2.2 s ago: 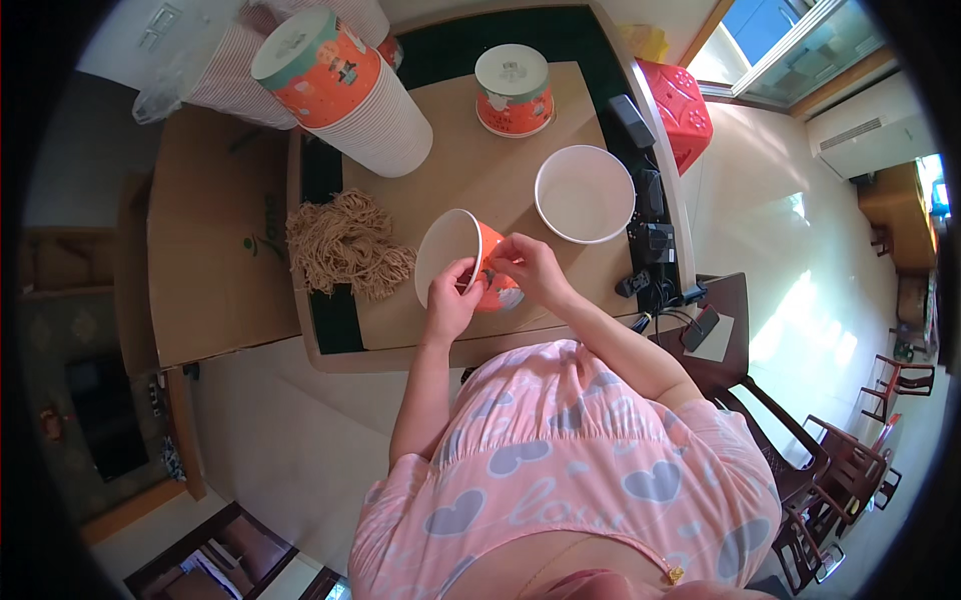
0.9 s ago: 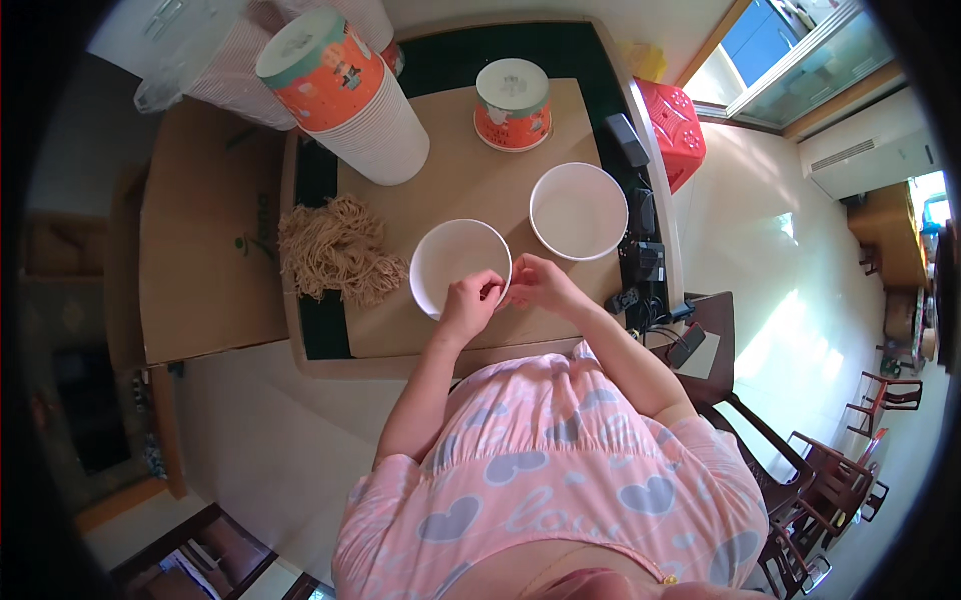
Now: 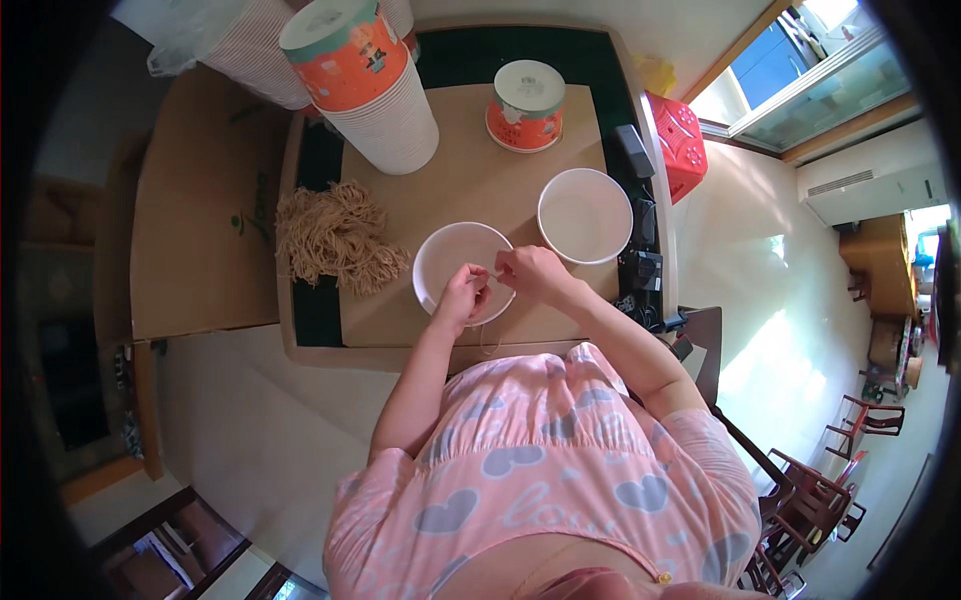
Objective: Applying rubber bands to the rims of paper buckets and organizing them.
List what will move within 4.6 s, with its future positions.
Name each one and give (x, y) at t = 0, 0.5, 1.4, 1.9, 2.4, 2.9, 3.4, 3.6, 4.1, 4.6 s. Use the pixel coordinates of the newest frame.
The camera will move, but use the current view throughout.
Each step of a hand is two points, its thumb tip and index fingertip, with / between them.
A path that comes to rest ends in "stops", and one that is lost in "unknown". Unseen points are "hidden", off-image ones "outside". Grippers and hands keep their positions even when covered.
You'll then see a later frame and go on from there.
left hand: (484, 273)/(485, 274) (507, 288)/(507, 282) (511, 283)/(511, 289) (509, 283)/(510, 288) (508, 285)/(509, 288) (506, 283)/(508, 286) (498, 303)/(498, 296) (499, 299)/(511, 286) (502, 280)/(503, 288) (495, 273)/(498, 279)
right hand: (504, 273)/(502, 264) (511, 284)/(513, 282) (525, 282)/(504, 270) (517, 277)/(508, 267) (517, 277)/(510, 270) (508, 274)/(516, 270) (515, 274)/(512, 269) (513, 278)/(513, 275) stops

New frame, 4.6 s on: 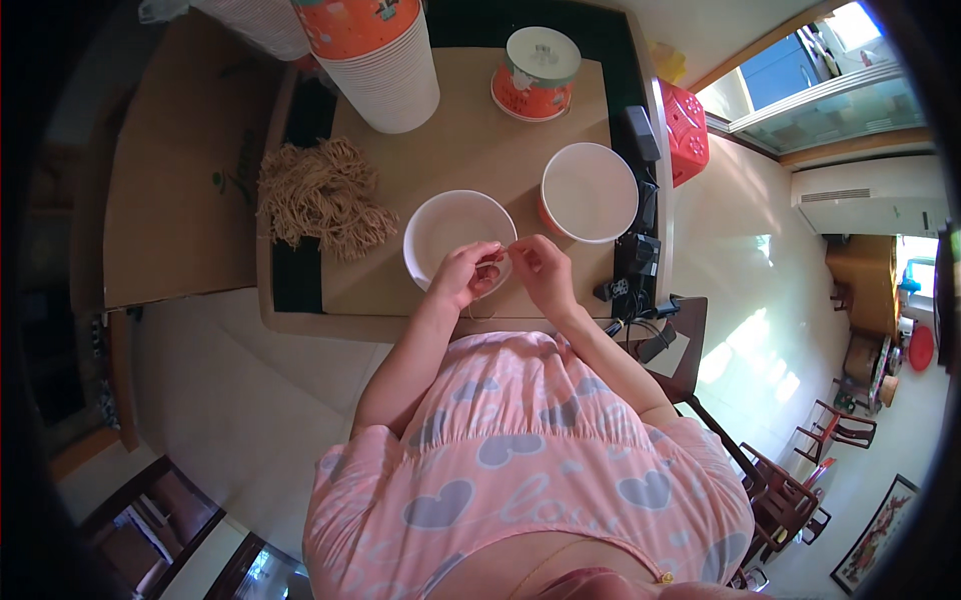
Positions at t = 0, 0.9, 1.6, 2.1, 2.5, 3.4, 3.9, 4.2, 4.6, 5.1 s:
single tan string: (503, 252) (494, 251) (496, 252) (485, 258) stops
left hand: (491, 243)/(494, 250) (490, 254)/(492, 252) (491, 253)/(492, 249) (474, 260)/(475, 260) (476, 263)/(477, 259) (476, 264)/(480, 265) (483, 263)/(485, 263) (485, 266)/(485, 267) (471, 267)/(474, 268) (478, 268)/(478, 262)
right hand: (514, 256)/(515, 251) (510, 253)/(505, 243) (505, 254)/(508, 251) (497, 264)/(498, 251) (498, 263)/(498, 257) stops

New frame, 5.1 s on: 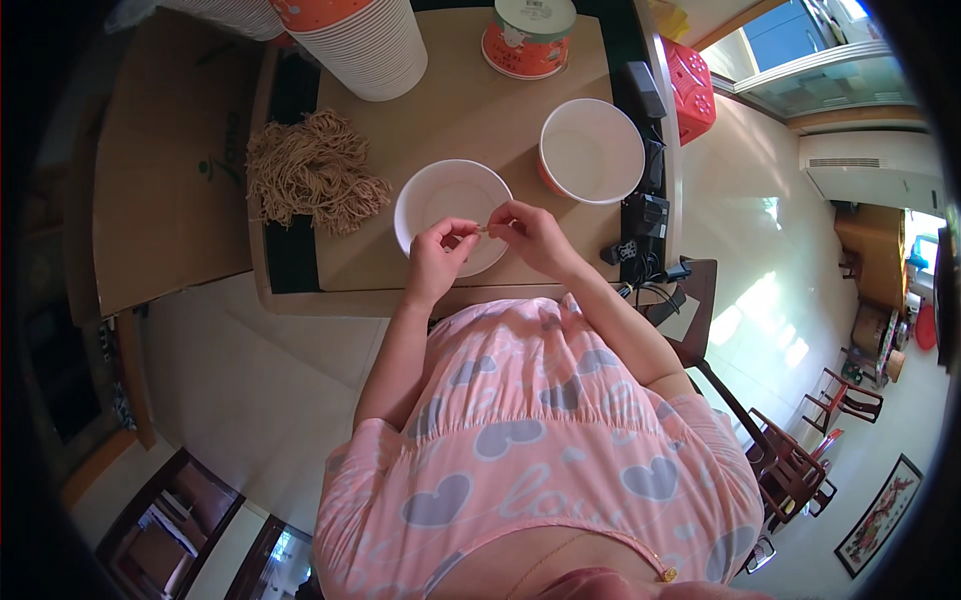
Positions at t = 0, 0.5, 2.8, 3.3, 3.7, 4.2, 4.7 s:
orange paper bucket with white interior: (453, 217) (453, 217) (449, 190) (455, 176) stops
single tan string: (482, 228) (478, 228) (456, 225) (420, 235) (487, 236) (424, 224) (452, 232)
left hand: (476, 235)/(475, 229) (468, 226)/(468, 230) (450, 288)/(452, 289) (408, 251)/(416, 250) (478, 254)/(483, 255) (411, 251)/(416, 253) (451, 254)/(451, 248)
right hand: (495, 233)/(493, 226) (491, 237)/(492, 230) (468, 135)/(461, 131) (466, 293)/(464, 298) (524, 209)/(516, 205) (497, 217)/(494, 227) (474, 258)/(472, 264)

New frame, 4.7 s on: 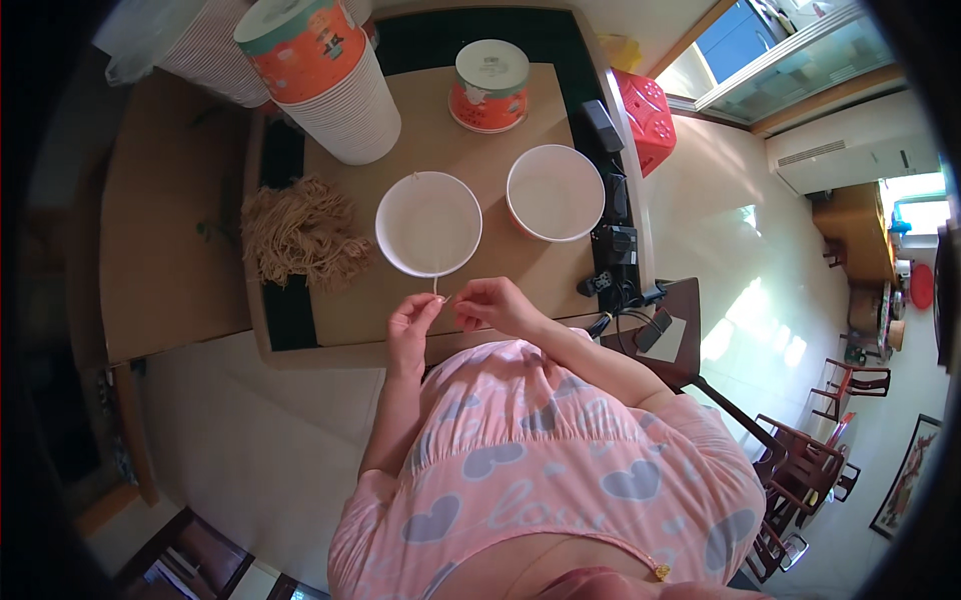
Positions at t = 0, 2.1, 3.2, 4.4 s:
single tan string: (435, 282) (463, 277) (443, 268) (463, 258)
left hand: (437, 302)/(436, 297) (415, 302)/(417, 283) (437, 267)/(434, 261) (458, 260)/(459, 249)
right hand: (458, 304)/(457, 309) (472, 295)/(465, 303) (460, 262)/(456, 269) (478, 264)/(478, 258)

